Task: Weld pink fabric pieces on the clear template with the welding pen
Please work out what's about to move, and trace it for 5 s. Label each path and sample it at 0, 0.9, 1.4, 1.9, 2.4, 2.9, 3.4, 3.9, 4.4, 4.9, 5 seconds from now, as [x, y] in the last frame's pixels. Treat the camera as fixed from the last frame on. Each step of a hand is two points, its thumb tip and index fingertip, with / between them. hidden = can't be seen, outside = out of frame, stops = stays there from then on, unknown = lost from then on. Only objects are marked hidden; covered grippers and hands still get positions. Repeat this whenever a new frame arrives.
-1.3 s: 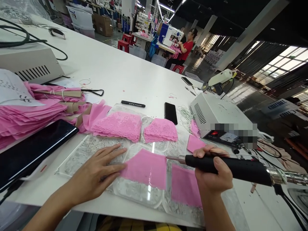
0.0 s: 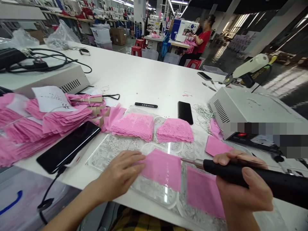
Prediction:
black welding pen with metal tip: [255, 178] [276, 185] [277, 185] [272, 184] [271, 182] [276, 189] [274, 189] [274, 189] [282, 200] stops
left hand: [138, 168]/[148, 166] [173, 174]/[180, 168] [175, 175]/[179, 167] [175, 175]/[180, 167] [174, 175]/[179, 168] [170, 201]/[177, 190] [170, 202]/[176, 190] [169, 204]/[177, 192] [169, 206]/[178, 191] [172, 209]/[176, 191] [172, 209]/[176, 191]
right hand: [242, 171]/[238, 161] [243, 169]/[241, 159] [243, 168]/[242, 159] [238, 166]/[238, 159] [237, 165]/[237, 160] [248, 177]/[243, 169] [244, 175]/[239, 170] [244, 175]/[239, 169] [252, 186]/[244, 176] [247, 187]/[240, 179] [248, 186]/[240, 177]

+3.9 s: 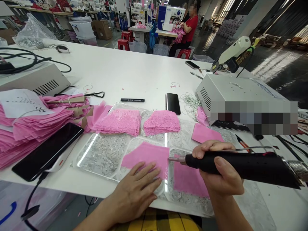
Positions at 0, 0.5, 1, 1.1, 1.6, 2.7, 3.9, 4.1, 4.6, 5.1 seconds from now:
black welding pen with metal tip: [241, 166] [246, 175] [244, 176] [244, 174] [227, 159] [212, 151] [195, 147] [191, 146] [172, 144] [165, 147]
left hand: [155, 193]/[163, 181] [156, 195]/[163, 180] [158, 198]/[162, 180] [158, 198]/[162, 180] [136, 181]/[141, 169] [130, 178]/[135, 166] [130, 179]/[134, 167] [128, 181]/[131, 168] [125, 183]/[128, 169] [124, 186]/[126, 171]
right hand: [216, 157]/[213, 152] [223, 166]/[217, 158] [218, 168]/[213, 161] [219, 166]/[213, 159] [205, 149]/[203, 143] [194, 144]/[193, 139] [178, 140]/[179, 137] [174, 139]/[174, 135] [158, 139]/[159, 135] [153, 144]/[152, 139]

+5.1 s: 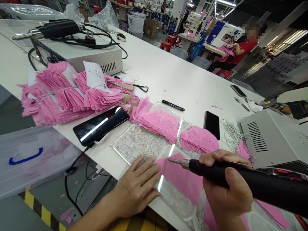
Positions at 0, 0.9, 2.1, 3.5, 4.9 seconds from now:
black welding pen with metal tip: [250, 182] [274, 193] outside outside hidden
left hand: [159, 188]/[163, 174] [157, 184]/[162, 174] [218, 221]/[223, 210] [222, 214]/[222, 217] [225, 223]/[229, 223]
right hand: [225, 168]/[224, 162] [244, 177]/[241, 167] outside outside unknown

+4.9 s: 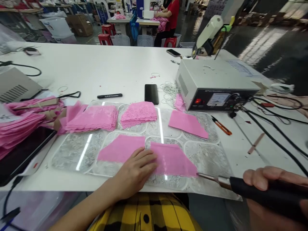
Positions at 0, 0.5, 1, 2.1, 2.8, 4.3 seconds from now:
black welding pen with metal tip: hidden hidden [219, 185] [196, 182] [211, 172] [200, 144]
left hand: [154, 169]/[160, 167] [149, 166]/[156, 166] [139, 169]/[153, 167] [142, 169]/[153, 169] [140, 165]/[152, 163] [149, 160]/[155, 157]

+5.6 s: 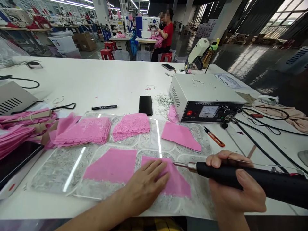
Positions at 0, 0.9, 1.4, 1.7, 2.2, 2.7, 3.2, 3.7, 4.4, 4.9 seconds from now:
black welding pen with metal tip: [255, 182] [244, 178] [243, 179] [243, 180] [284, 201] [288, 213] [280, 211] [296, 223] [295, 225] [288, 223]
right hand: [237, 171]/[233, 163] [227, 168]/[224, 159] [226, 170]/[222, 160] [221, 167]/[220, 163] [266, 193]/[255, 179] [275, 209]/[260, 190] [257, 199]/[248, 186] [277, 214]/[263, 196] [278, 220]/[267, 202] [280, 221]/[264, 200]

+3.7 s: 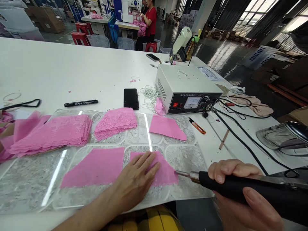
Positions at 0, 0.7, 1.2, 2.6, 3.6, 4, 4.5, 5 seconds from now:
black welding pen with metal tip: [260, 192] [259, 194] [255, 193] [225, 171] [200, 161] [197, 160] [181, 160] [177, 163]
left hand: [152, 174]/[161, 164] [152, 175]/[160, 165] [153, 175]/[161, 164] [154, 177]/[159, 165] [136, 184]/[137, 166] [136, 183]/[137, 165] [131, 195]/[133, 174] [127, 208]/[130, 185]
right hand: [246, 187]/[236, 174] [248, 193]/[239, 179] [249, 194]/[237, 178] [208, 166]/[206, 159] [186, 156]/[184, 149] [184, 155]/[182, 151] [167, 154]/[165, 147] [167, 157]/[163, 150]

